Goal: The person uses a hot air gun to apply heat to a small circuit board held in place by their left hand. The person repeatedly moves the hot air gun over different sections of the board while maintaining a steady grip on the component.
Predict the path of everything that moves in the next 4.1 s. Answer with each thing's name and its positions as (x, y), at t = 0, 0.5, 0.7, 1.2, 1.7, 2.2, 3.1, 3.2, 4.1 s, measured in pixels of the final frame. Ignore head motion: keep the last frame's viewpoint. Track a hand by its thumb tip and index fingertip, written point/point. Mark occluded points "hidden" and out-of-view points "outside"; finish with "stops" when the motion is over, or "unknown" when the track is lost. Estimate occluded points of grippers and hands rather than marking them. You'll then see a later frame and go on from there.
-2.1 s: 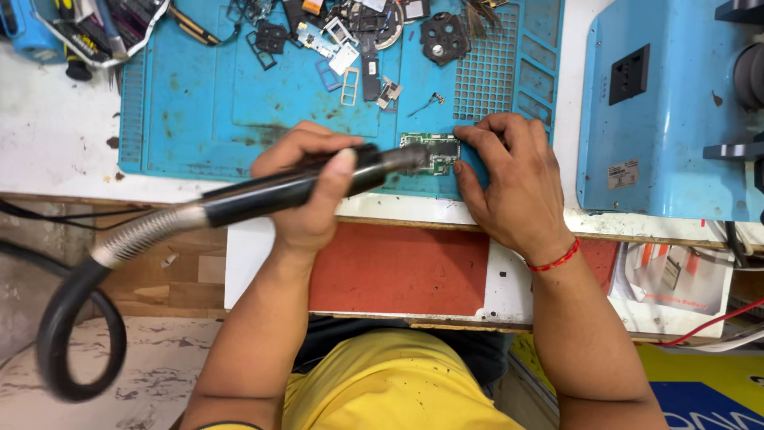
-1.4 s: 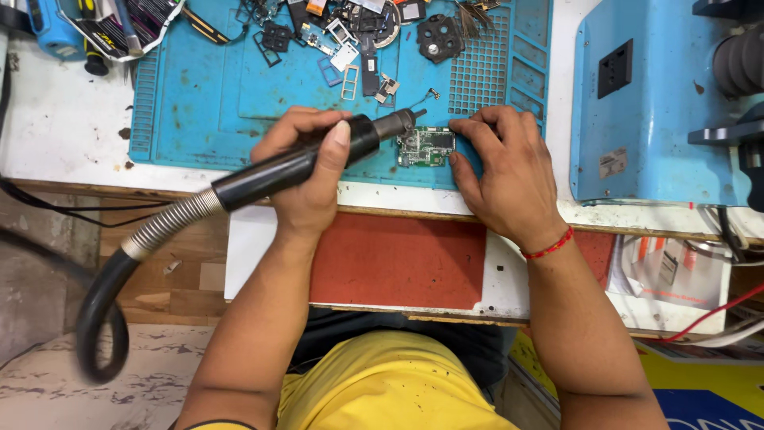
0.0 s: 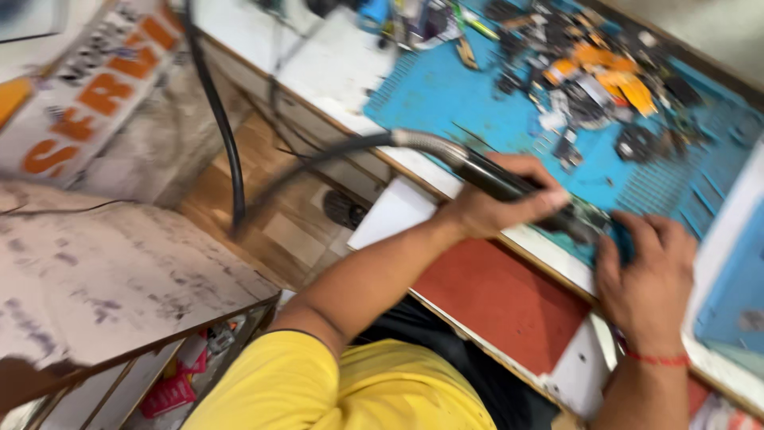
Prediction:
black hot air gun with hose: (507, 186) (484, 183) (488, 186) (483, 182) (483, 183) (488, 177) (482, 186) (478, 178) (479, 179)
left hand: (559, 191)/(553, 189) (545, 189)/(538, 186) (546, 189)/(539, 185) (549, 188)/(542, 182) (548, 199)/(544, 190) (549, 190)/(545, 184) (545, 188)/(540, 181) (544, 188)/(541, 179) (536, 185)/(534, 174)
right hand: (607, 241)/(618, 222) (597, 243)/(612, 217) (596, 240)/(610, 215) stops

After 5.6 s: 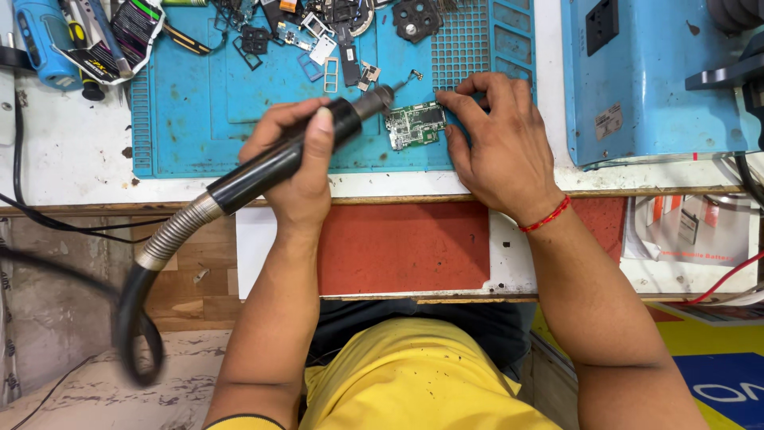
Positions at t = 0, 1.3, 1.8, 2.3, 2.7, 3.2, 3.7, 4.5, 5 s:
black hot air gun with hose: (281, 161) (301, 173) (296, 167) (298, 168) (327, 157) (324, 149) (295, 166) (283, 156) (286, 158)
left hand: (338, 125)/(332, 115) (345, 133)/(340, 121) (348, 133)/(342, 118) (354, 138)/(349, 127) (367, 131)/(362, 124) (359, 121)/(357, 118) (342, 130)/(341, 123) (335, 125)/(332, 114) (344, 126)/(339, 115)

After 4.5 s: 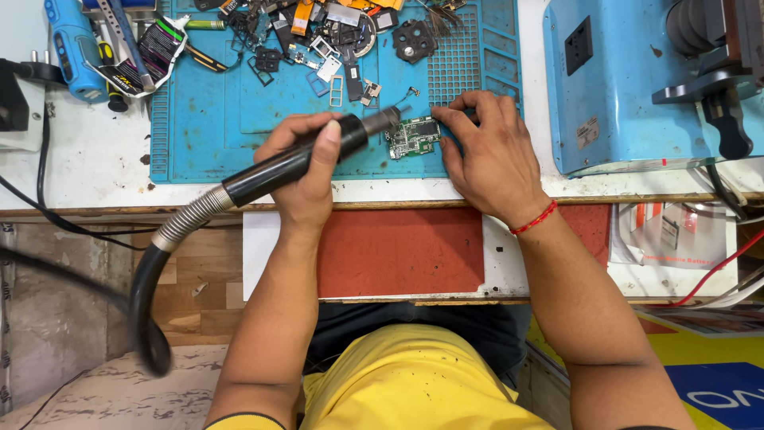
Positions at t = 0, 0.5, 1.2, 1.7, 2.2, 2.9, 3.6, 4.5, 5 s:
black hot air gun with hose: (290, 164) (294, 165) (287, 165) (304, 170) (313, 174) (312, 171) (304, 167) (302, 180) (298, 174)
left hand: (339, 135)/(336, 126) (347, 136)/(343, 127) (344, 136)/(340, 126) (354, 139)/(350, 131) (364, 147)/(356, 132) (363, 146)/(354, 132) (362, 139)/(354, 130) (364, 155)/(357, 143) (357, 148)/(353, 140)

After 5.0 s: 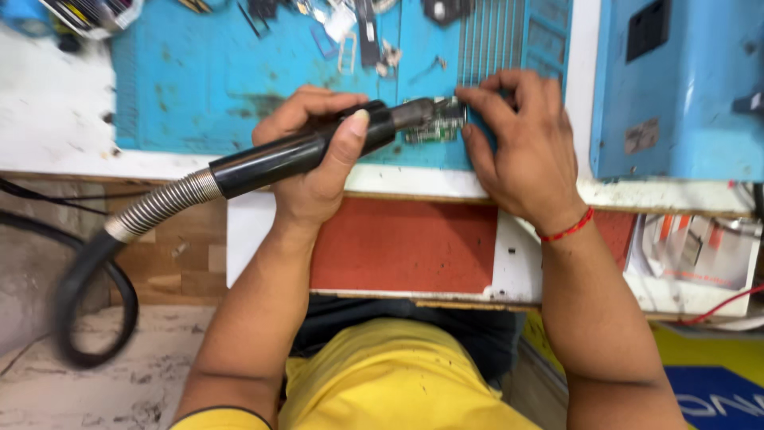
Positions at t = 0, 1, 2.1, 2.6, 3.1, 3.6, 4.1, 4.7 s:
black hot air gun with hose: (296, 154) (300, 151) (297, 144) (297, 149) (309, 163) (297, 152) (301, 155) (293, 160)
left hand: (369, 129)/(364, 117) (363, 119)/(357, 107) (363, 114)/(354, 97) (359, 115)/(353, 102) (373, 133)/(365, 115) (365, 127)/(356, 108) (371, 129)/(361, 103) (354, 130)/(346, 112)

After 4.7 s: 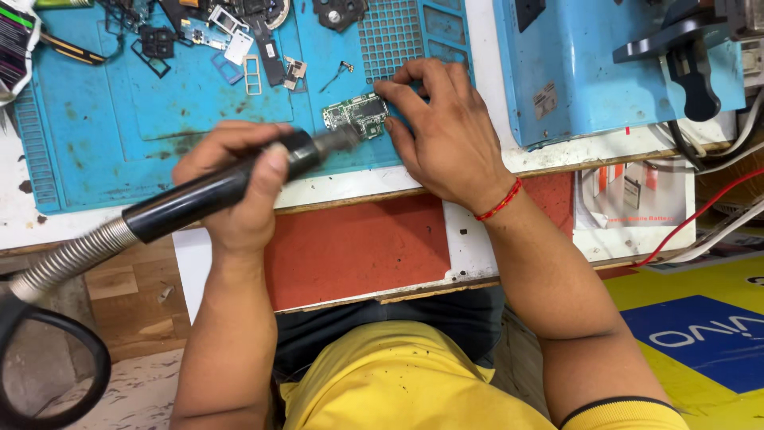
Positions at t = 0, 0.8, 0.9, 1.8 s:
black hot air gun with hose: (217, 191) (230, 190) (225, 186) (230, 179)
left hand: (272, 150)/(263, 133) (288, 147)/(280, 130) (286, 147)/(275, 132) (294, 147)/(284, 129)

